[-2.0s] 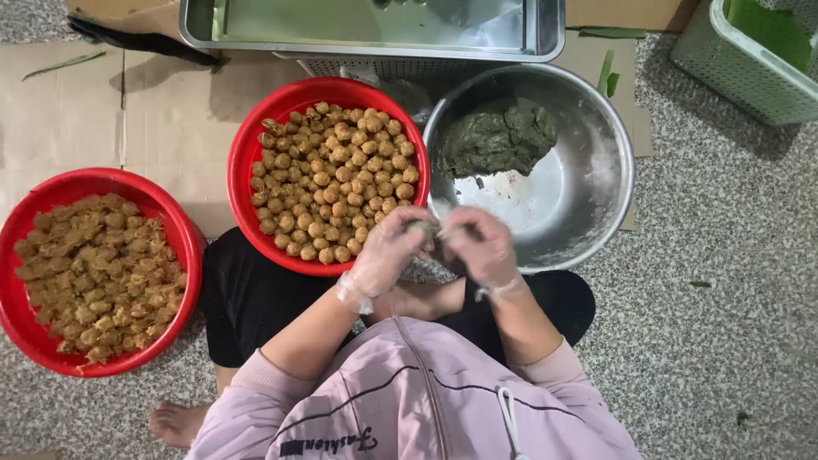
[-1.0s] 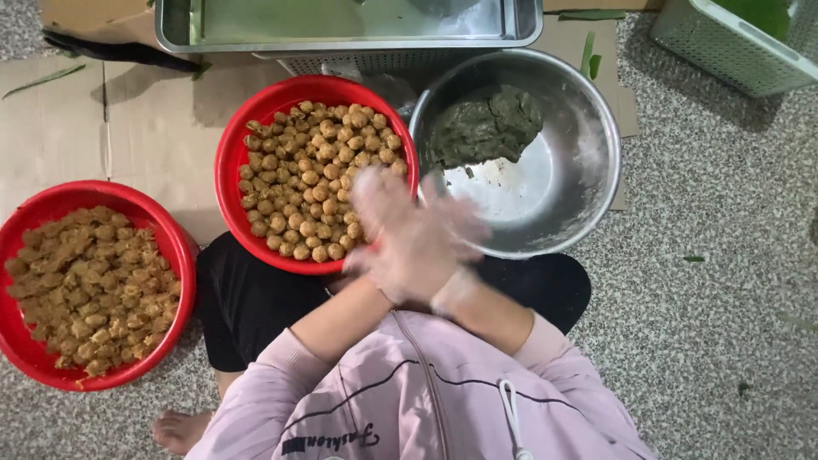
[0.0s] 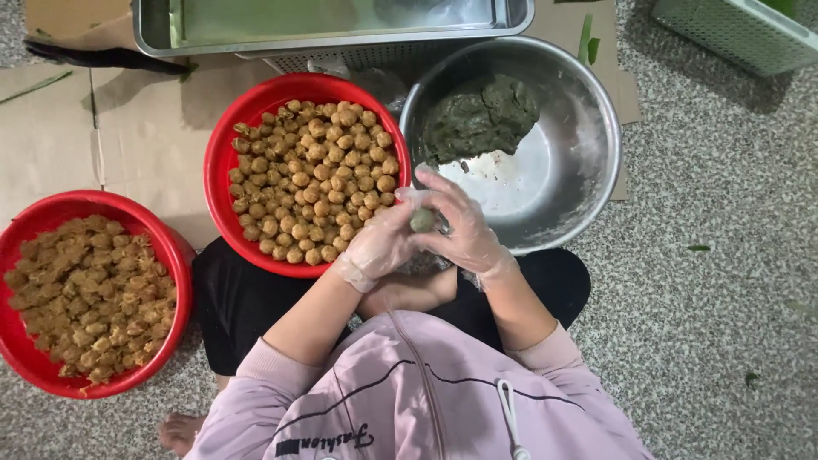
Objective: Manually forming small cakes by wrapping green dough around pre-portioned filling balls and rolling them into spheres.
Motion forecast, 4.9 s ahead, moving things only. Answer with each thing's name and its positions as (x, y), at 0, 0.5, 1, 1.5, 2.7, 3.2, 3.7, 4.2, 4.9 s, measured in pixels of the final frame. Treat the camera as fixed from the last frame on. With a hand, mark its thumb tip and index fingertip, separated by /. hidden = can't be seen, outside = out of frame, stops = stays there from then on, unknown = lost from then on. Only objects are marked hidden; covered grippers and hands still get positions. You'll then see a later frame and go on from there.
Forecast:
green dough cake: (423, 220) (341, 56) hidden hidden hidden hidden hidden hidden hidden
left hand: (408, 194)/(425, 196) (321, 25)/(346, 33) outside (441, 233)/(443, 212) (441, 237)/(449, 209) (441, 136)/(455, 162) (476, 150)/(470, 151) (474, 139)/(501, 141) (459, 171)/(465, 157)
right hand: (406, 241)/(411, 198) (466, 171)/(456, 159) (476, 154)/(467, 169) (417, 153)/(452, 161) (450, 161)/(456, 159) (444, 182)/(444, 157) (454, 161)/(460, 133) (475, 131)/(501, 91) (461, 165)/(471, 149)

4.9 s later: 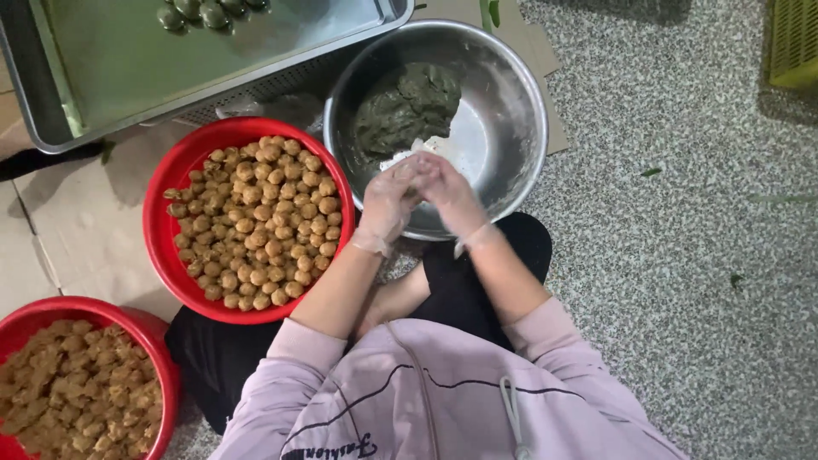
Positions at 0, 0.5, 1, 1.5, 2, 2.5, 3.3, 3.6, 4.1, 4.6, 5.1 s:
green dough cake: hidden (416, 184) (371, 236) (238, 282) (220, 280) (258, 264) (339, 258) (334, 272) (338, 280) (341, 274) (353, 276)
tan filling ball: hidden hidden hidden hidden (236, 230) (271, 239) (340, 257) hidden hidden hidden hidden
left hand: (416, 177)/(418, 161) (371, 167)/(418, 156) (360, 228)/(366, 217) (239, 281)/(234, 271) (223, 271)/(226, 266) (267, 270)/(254, 243) (336, 281)/(311, 230) (340, 278)/(329, 247) (340, 281)/(332, 266) (333, 277)/(329, 246) (349, 288)/(349, 241)
right hand: (417, 170)/(424, 150) (417, 192)/(410, 174) (452, 160)/(459, 154) (252, 198)/(247, 181) (244, 241)/(227, 220) (272, 271)/(256, 258) (348, 256)/(332, 236) (335, 290)/(317, 255) (344, 291)/(326, 268) (349, 284)/(333, 261) (369, 270)/(361, 259)

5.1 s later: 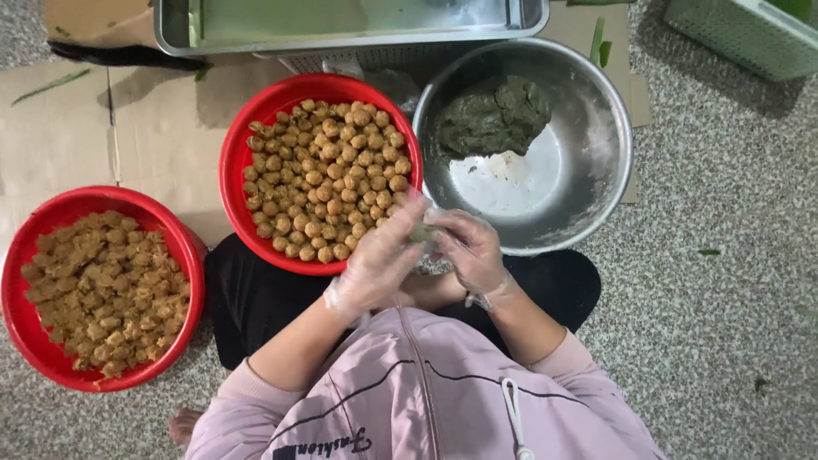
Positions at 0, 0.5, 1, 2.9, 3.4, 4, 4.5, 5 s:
green dough cake: (421, 234) (425, 234) (428, 232) hidden (445, 203) (440, 205) (319, 49) hidden
left hand: (418, 242)/(430, 199) (415, 231)/(424, 207) (422, 244)/(426, 214) (412, 188)/(422, 172) (429, 189)/(451, 191) (431, 190)/(446, 187) (295, 10)/(308, 29) unknown
right hand: (433, 235)/(429, 223) (435, 238)/(430, 230) (432, 249)/(437, 215) (403, 208)/(417, 158) (434, 225)/(439, 177) (434, 227)/(435, 182) (487, 169)/(473, 175) (487, 175)/(481, 180)

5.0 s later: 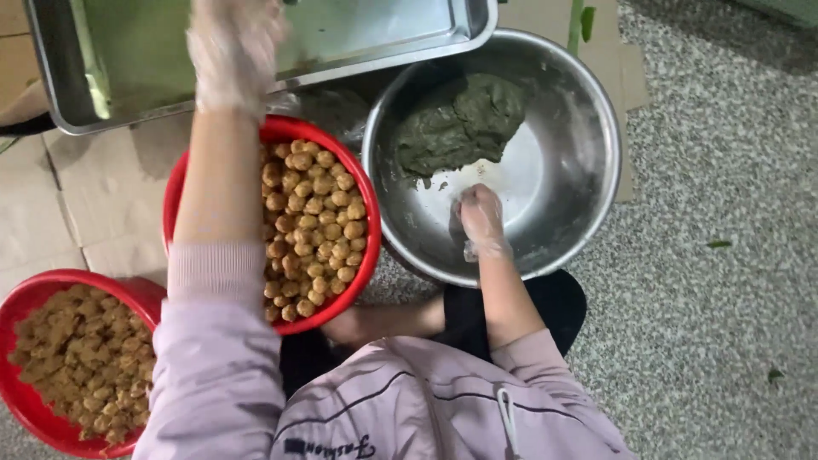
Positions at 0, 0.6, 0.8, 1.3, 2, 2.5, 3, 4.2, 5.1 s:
green dough cake: hidden hidden hidden hidden (449, 187) (425, 216) (436, 229) hidden hidden
right hand: (466, 193)/(460, 200) (431, 189)/(475, 153) (416, 181)/(473, 147) (446, 161)/(467, 143) (442, 204)/(453, 196) (425, 233)/(424, 202) (421, 242)/(429, 226) (430, 225)/(429, 217) (428, 173)/(458, 119)

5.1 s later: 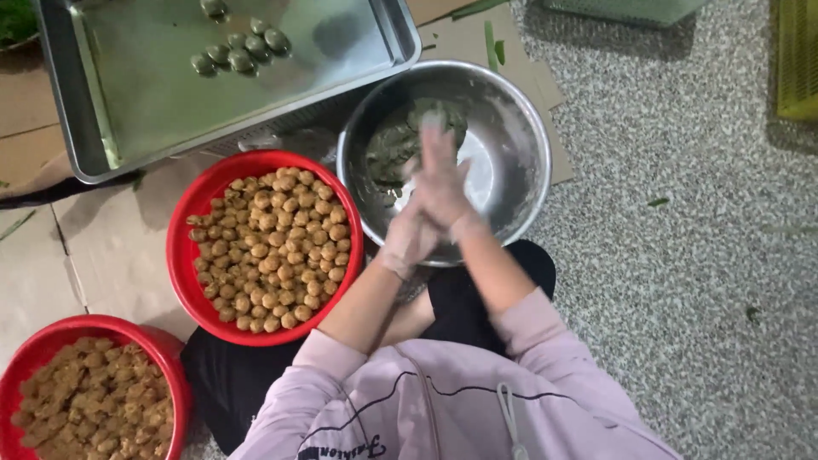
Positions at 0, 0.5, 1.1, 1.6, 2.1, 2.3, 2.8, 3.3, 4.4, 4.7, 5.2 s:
green dough cake: hidden hidden hidden (349, 259) (235, 286) (203, 306) (220, 301) (263, 281) (318, 287) (330, 286) (326, 288)
left hand: (421, 204)/(428, 186) (427, 229)/(429, 208) (396, 239)/(403, 238) (320, 245)/(347, 249) (257, 282)/(240, 276) (203, 302)/(204, 293) (203, 301)/(219, 291) (271, 290)/(257, 260) (325, 299)/(306, 260) (333, 294)/(323, 267) (338, 287)/(335, 261)
right hand: (401, 175)/(420, 129) (422, 203)/(421, 177) (398, 248)/(403, 219) (346, 256)/(355, 235) (246, 254)/(240, 246) (242, 228)/(230, 220) (212, 273)/(198, 259) (263, 291)/(252, 264) (313, 306)/(292, 266) (331, 300)/(311, 266) (330, 296)/(319, 275)

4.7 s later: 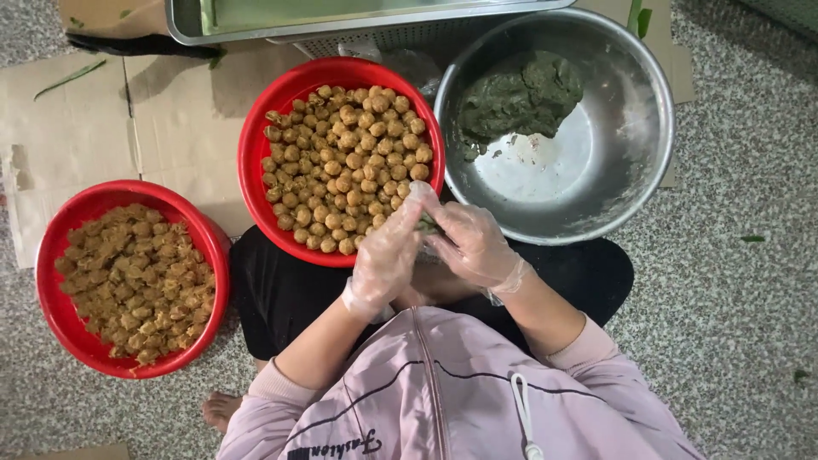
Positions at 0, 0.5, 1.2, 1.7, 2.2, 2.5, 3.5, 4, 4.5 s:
green dough cake: (427, 224) (417, 224) (431, 241) (442, 236) (432, 222) (432, 225) hidden hidden (497, 217)
left hand: (425, 232)/(426, 201) (428, 227)/(431, 198) (416, 225)/(433, 223) (438, 231)/(442, 205) (425, 189)/(452, 204) (437, 199)/(446, 211) (455, 180)/(465, 153) (479, 192)/(470, 183) (476, 200)/(504, 197)
right hand: (423, 238)/(414, 196) (422, 234)/(419, 208) (430, 248)/(430, 224) (444, 242)/(440, 227) (483, 205)/(484, 191) (460, 211)/(464, 176) (394, 217)/(407, 157) (423, 191)/(471, 118) (496, 225)/(504, 189)

